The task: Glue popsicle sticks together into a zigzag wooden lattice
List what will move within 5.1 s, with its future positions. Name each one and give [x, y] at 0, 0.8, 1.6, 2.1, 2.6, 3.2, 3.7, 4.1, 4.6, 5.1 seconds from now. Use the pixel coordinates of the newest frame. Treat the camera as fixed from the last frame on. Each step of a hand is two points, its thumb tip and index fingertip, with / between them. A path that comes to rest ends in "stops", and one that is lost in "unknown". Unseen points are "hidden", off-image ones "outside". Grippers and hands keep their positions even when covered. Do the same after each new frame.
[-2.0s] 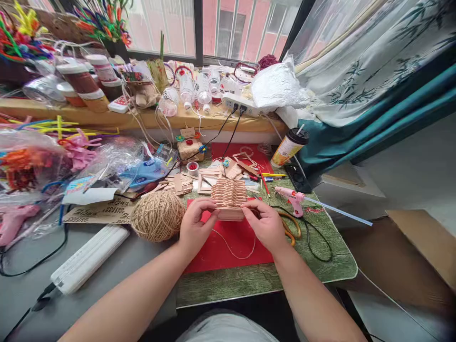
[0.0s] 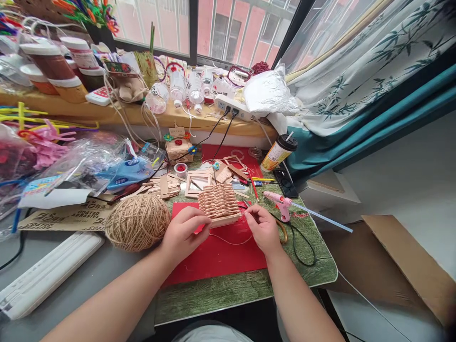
pink hot glue gun: [280, 203] [280, 203] [280, 203] [281, 202] [287, 211] [267, 238] [256, 249] [255, 252] stops
left hand: [208, 224]/[212, 223] [208, 226]/[214, 225] [208, 222]/[209, 224] [212, 229]/[217, 228] [210, 230]/[219, 230] [212, 229]/[219, 231] [213, 224]/[218, 223] stops
right hand: [247, 212]/[245, 215] [242, 214]/[240, 216] [290, 227]/[291, 225] [274, 209]/[281, 205] [280, 216]/[284, 212] [254, 243]/[250, 234] [248, 253]/[249, 256] [248, 253]/[257, 264] [249, 256]/[259, 266] [252, 259]/[261, 267]

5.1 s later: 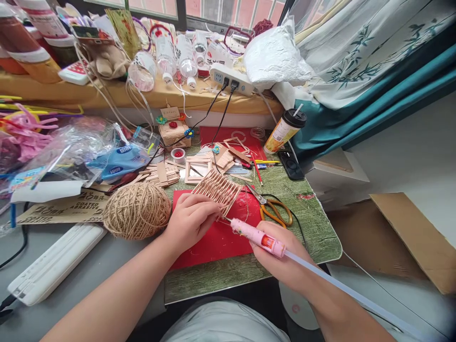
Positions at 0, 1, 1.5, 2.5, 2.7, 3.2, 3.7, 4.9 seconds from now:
pink hot glue gun: [260, 238] [259, 238] [260, 236] [264, 230] [262, 234] [264, 230] [304, 190] [300, 187]
right hand: [256, 243]/[266, 251] [255, 242]/[267, 250] [256, 239]/[267, 249] [259, 234]/[269, 243] [256, 239]/[265, 247] [257, 236]/[269, 244] [288, 192]/[289, 187] [249, 198]/[234, 189]

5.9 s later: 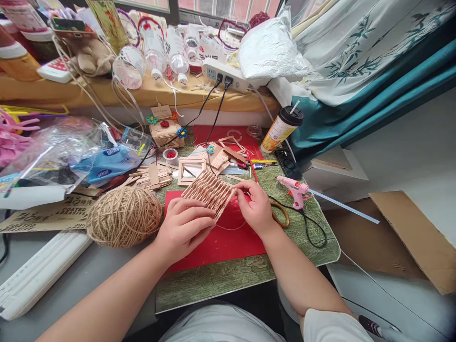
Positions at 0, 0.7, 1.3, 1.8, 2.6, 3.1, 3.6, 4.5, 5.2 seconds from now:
left hand: [210, 223]/[215, 224] [210, 222]/[209, 225] [207, 222]/[216, 223] [209, 225]/[211, 214] [194, 216]/[198, 218] [199, 217]/[194, 220] [198, 219]/[190, 222] [192, 211]/[192, 213] [197, 214]/[194, 206]

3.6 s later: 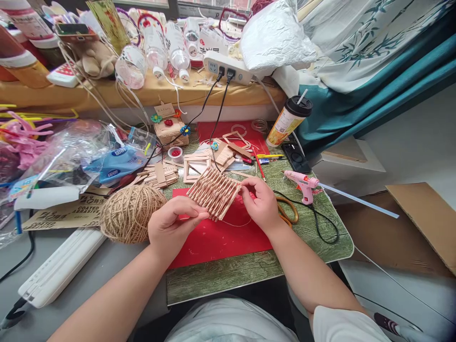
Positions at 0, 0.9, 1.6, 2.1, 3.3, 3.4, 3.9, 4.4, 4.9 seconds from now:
left hand: [204, 215]/[196, 219] [198, 208]/[198, 209] [203, 211]/[199, 202] [215, 222]/[224, 219] [221, 225]/[227, 209] [221, 225]/[228, 208] [208, 218]/[205, 224] [207, 218]/[216, 219] [202, 214]/[196, 222]

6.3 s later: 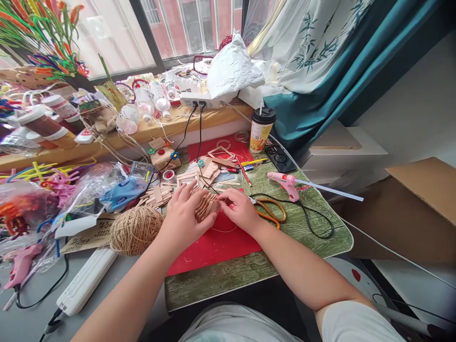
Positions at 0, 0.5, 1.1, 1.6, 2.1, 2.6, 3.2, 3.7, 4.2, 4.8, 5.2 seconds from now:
woven popsicle stick lattice: [203, 205] [204, 207] [203, 207] [203, 198] [199, 198] [195, 194] stops
left hand: [211, 212]/[209, 194] [207, 213]/[205, 202] [207, 219]/[193, 185] [202, 213]/[197, 184] [200, 217]/[192, 197] [192, 217]/[190, 215] [189, 214]/[189, 214] [185, 213]/[185, 215] [187, 213]/[187, 215] [190, 212]/[187, 213] [192, 212]/[189, 204]
right hand: [221, 201]/[217, 201] [216, 202]/[218, 202] [217, 201]/[223, 204] [220, 198]/[223, 199] [216, 205]/[218, 206] [215, 205]/[217, 206] [213, 206]/[215, 206] [214, 203]/[214, 204] [213, 198]/[212, 199] [213, 200]/[212, 201] [212, 203]/[211, 205]

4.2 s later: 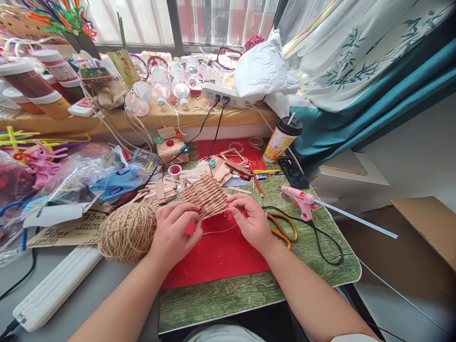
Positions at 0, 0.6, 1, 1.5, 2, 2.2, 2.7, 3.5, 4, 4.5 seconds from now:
woven popsicle stick lattice: [205, 197] [207, 197] [208, 198] [209, 199] [209, 198] [209, 198] [208, 197] [207, 198] [214, 198] [215, 199]
left hand: [197, 220]/[198, 223] [201, 219]/[199, 220] [203, 219]/[201, 210] [201, 219]/[202, 212] [202, 218]/[202, 213] [202, 218]/[202, 213] [200, 217]/[201, 213] [201, 219]/[199, 211] [216, 216]/[228, 177] [219, 216]/[219, 189]
right hand: [232, 208]/[230, 209] [232, 210]/[230, 211] [230, 214]/[229, 215] [233, 216]/[231, 217] [235, 214]/[232, 215] [235, 212]/[232, 213] [233, 213]/[231, 216] [229, 216]/[225, 219] [229, 216]/[227, 219] [234, 213]/[235, 214]

